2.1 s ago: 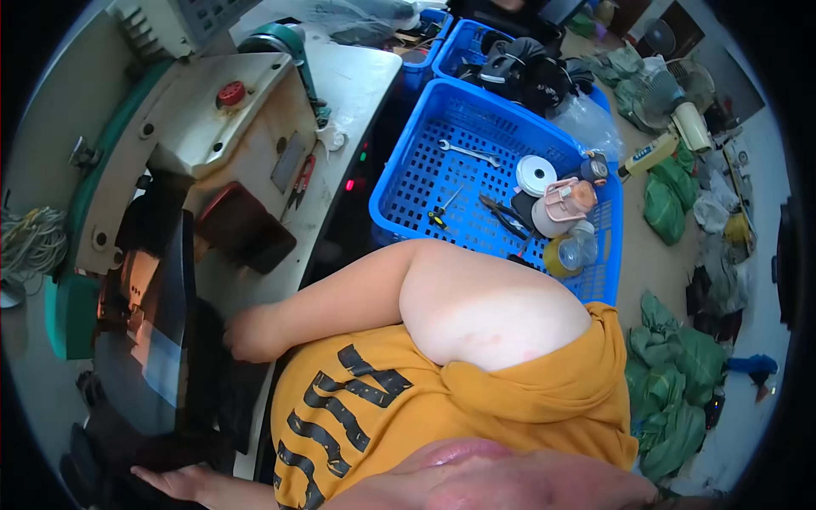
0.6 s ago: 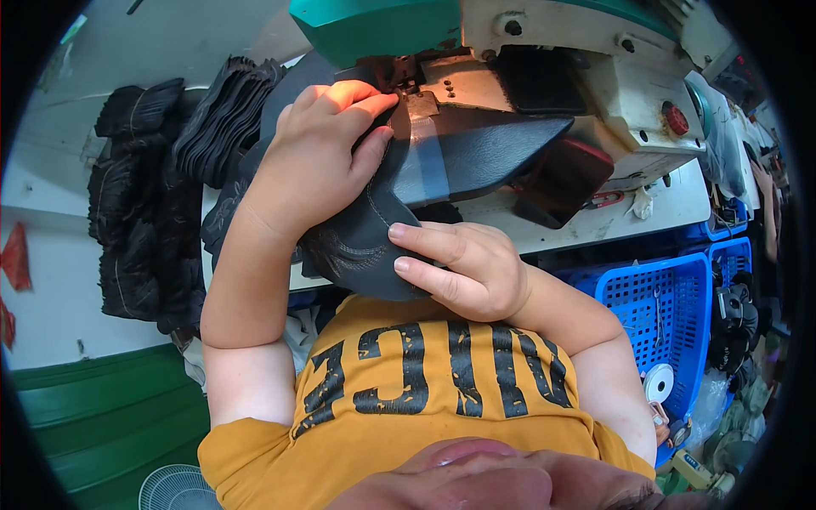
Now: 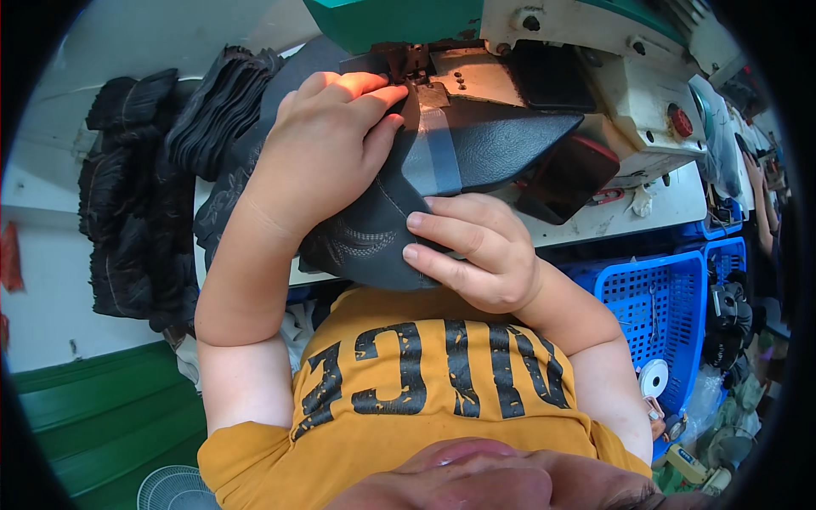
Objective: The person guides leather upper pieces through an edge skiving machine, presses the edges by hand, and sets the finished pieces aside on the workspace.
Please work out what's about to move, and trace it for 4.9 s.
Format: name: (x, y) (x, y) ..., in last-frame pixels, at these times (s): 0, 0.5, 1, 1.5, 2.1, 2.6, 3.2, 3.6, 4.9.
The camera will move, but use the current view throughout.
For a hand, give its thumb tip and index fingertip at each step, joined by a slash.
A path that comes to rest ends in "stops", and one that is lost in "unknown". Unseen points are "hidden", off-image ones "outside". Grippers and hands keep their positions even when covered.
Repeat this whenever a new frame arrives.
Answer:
black embroidered leather upper: (351, 210) (352, 199) (380, 188) (479, 197) (381, 185) (325, 114) (248, 300) (130, 244) (220, 229)
black embroidered leather upper: hidden hidden (397, 248) (397, 248) (397, 248) (397, 248) (397, 248) (397, 248) (311, 200)
left hand: (382, 119)/(393, 91) (390, 122)/(398, 90) (407, 149)/(404, 105) (376, 142)/(391, 105) (356, 133)/(387, 115) (357, 102)/(373, 77) (319, 233)/(344, 191) (98, 263)/(99, 248) (280, 173)/(298, 158)
right hand: (432, 264)/(410, 248) (478, 227)/(454, 198) (503, 146)/(482, 133) (473, 179)/(469, 161) (440, 201)/(432, 175) (440, 198)/(437, 174) (458, 265)/(449, 244) (468, 255)/(468, 241) (458, 222)/(450, 203)

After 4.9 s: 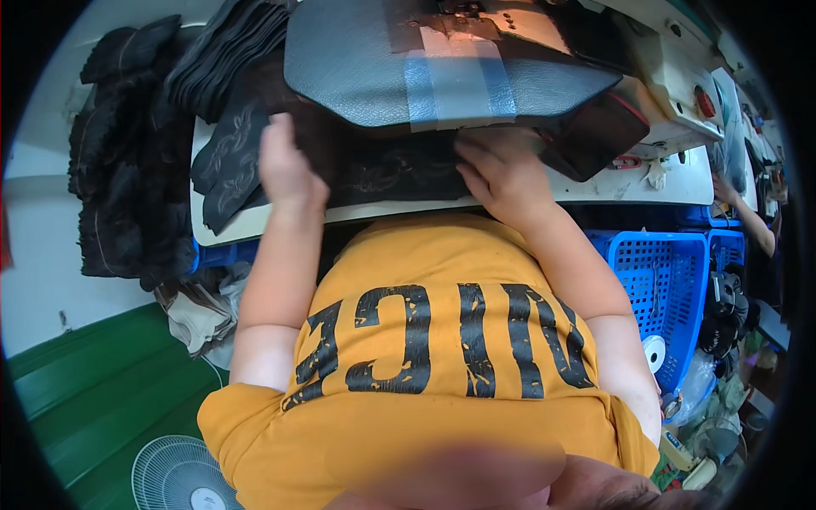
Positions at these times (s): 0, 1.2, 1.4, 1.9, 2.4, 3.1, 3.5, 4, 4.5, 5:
black embroidered leather upper: (312, 134) (382, 148) (375, 151) (388, 149) (373, 150) (372, 135) (397, 115) (403, 38) (397, 8) outside
left hand: (280, 108)/(300, 94) (411, 49)/(424, 23) (410, 49)/(425, 22) (426, 51)/(428, 21) (422, 49)/(427, 21) (420, 51)/(427, 22) (423, 56)/(428, 24) (398, 41)/(419, 22) (405, 65)/(419, 27) (366, 40)/(401, 30)
right hand: (466, 164)/(460, 143) (468, 181)/(439, 147) (457, 184)/(429, 151) (482, 182)/(453, 149) (464, 193)/(441, 166) (490, 179)/(465, 147) (521, 117)/(501, 91) (513, 67)/(491, 49) (477, 104)/(474, 84) (451, 114)/(449, 92)

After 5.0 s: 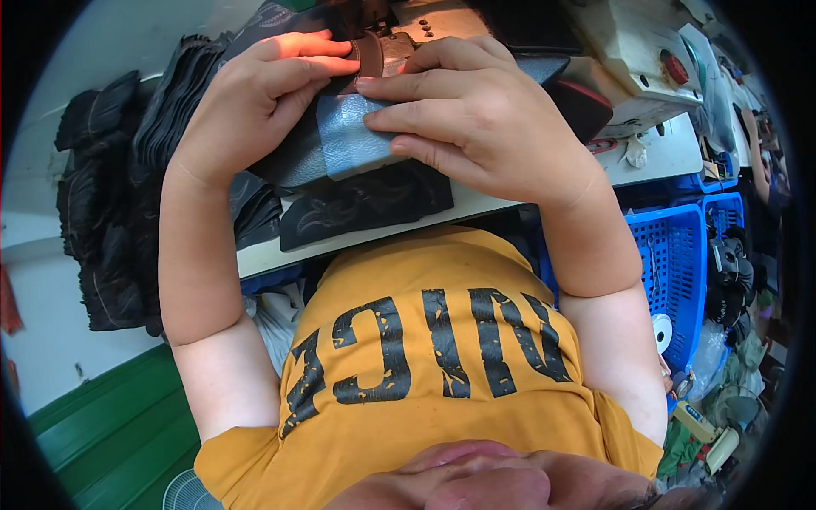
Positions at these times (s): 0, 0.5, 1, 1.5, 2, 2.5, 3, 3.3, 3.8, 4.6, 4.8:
black embroidered leather upper: (293, 38) (278, 26) (266, 63) (112, 225) (207, 206) (199, 205) (183, 205) (159, 205) stops
black embroidered leather upper: (367, 204) (367, 204) (367, 204) (367, 204) (367, 204) (323, 212) (391, 168) (267, 192) (288, 177) (289, 167) (280, 165)
left hand: (307, 80)/(338, 63) (329, 68)/(341, 42) (290, 148)/(279, 101) (64, 263)/(58, 255) (237, 190)/(233, 171) (239, 176)/(240, 149) (306, 229)/(309, 153) (320, 119)/(322, 76) (354, 95)/(355, 52) (352, 85)/(356, 50) (353, 84)/(357, 49)
right hand: (392, 145)/(386, 122) (402, 142)/(399, 120) (412, 218)/(411, 200) (426, 218)/(422, 205) (385, 192)/(382, 186) (362, 215)/(345, 199) (375, 182)/(332, 143) (386, 218)/(360, 198) (403, 227)/(372, 208) (423, 216)/(392, 191) (437, 193)/(402, 164)

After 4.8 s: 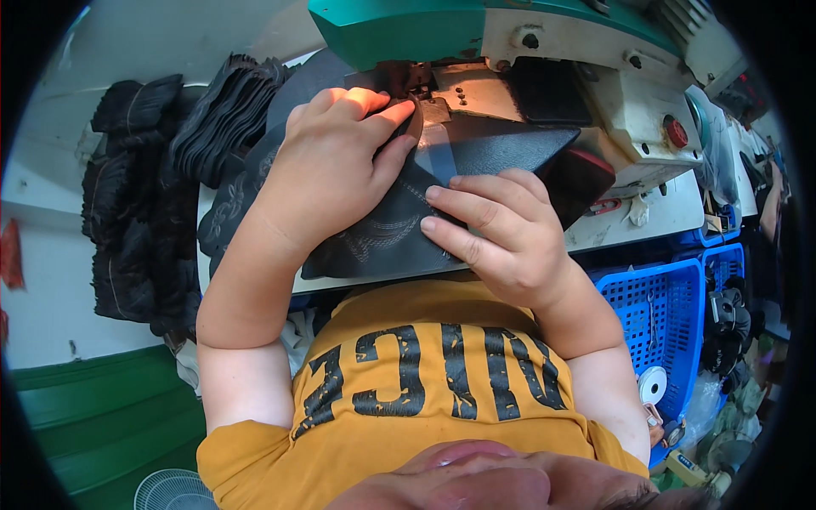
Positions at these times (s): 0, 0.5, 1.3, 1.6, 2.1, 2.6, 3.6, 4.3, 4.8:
black embroidered leather upper: (351, 214) (370, 190) (372, 119) (353, 96) (327, 78) (308, 109) (253, 212) (235, 211) (235, 211)
black embroidered leather upper: hidden (381, 246) (381, 246) (381, 246) (381, 246) (381, 246) (381, 246) (402, 241) (328, 193)
left hand: (397, 139)/(403, 106) (404, 150)/(401, 114) (364, 144)/(373, 105) (353, 135)/(386, 111) (362, 123)/(388, 102) (333, 153)/(345, 107) (284, 224)/(288, 199) (396, 220)/(402, 213) (335, 250)/(333, 232)
right hand: (461, 247)/(434, 219) (487, 167)/(464, 146) (441, 183)/(442, 162) (424, 188)/(426, 166) (427, 186)/(429, 166) (427, 268)/(427, 250) (459, 260)/(456, 244) (442, 232)/(437, 215) (446, 237)/(419, 221)

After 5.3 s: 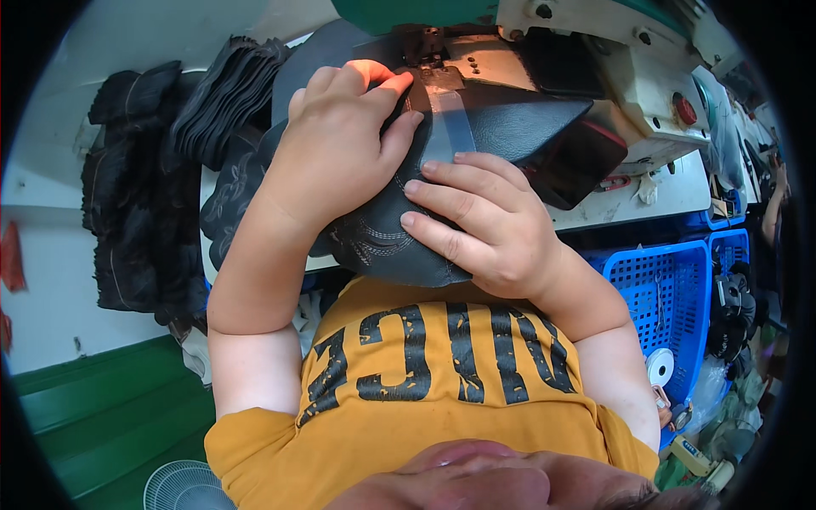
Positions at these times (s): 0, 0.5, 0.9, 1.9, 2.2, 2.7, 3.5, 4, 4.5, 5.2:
black embroidered leather upper: (363, 210) (400, 189) (398, 195) (418, 142) (405, 91) (382, 68) (328, 39) (331, 91) (138, 199) hidden
black embroidered leather upper: hidden hidden hidden (387, 222) (387, 222) (387, 222) (387, 222) (387, 222) (387, 222) (377, 208)
left hand: (404, 118)/(404, 81) (416, 105)/(412, 73) (410, 112)/(412, 79) (423, 113)/(416, 76) (387, 103)/(394, 80) (380, 110)/(390, 77) (371, 76)/(382, 55) (358, 185)/(367, 125) (120, 222)/(104, 203) (416, 241)/(421, 219)
right hand: (441, 239)/(417, 216) (456, 233)/(435, 213) (466, 243)/(445, 223) (498, 116)/(474, 100) (475, 122)/(464, 109) (446, 158)/(442, 140) (447, 190)/(447, 168) (436, 238)/(439, 225) (443, 238)/(448, 233) (462, 226)/(459, 224)

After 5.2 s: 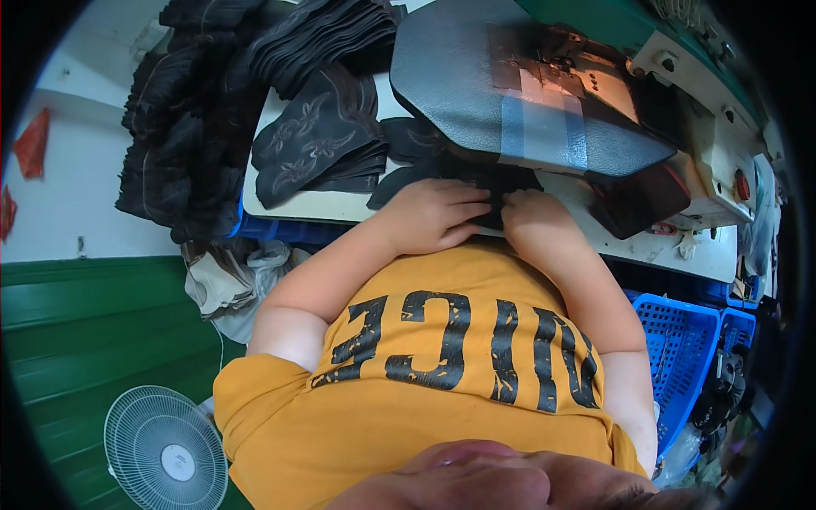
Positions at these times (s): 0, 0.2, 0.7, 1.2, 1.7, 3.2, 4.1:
black embroidered leather upper: (440, 182) (448, 182) (396, 144) (459, 132) (480, 167) (466, 160) (505, 130)
left hand: (467, 226)/(479, 206) (485, 218)/(489, 200) (374, 112)/(393, 104) (460, 196)/(455, 178) (517, 101)/(527, 75) (502, 86)/(517, 62) (514, 97)/(524, 67)
right hand: (514, 225)/(511, 222) (516, 218)/(510, 209) (514, 195)/(510, 172) (533, 204)/(524, 181) (521, 244)/(514, 219) (513, 243)/(507, 219) (597, 143)/(592, 124)

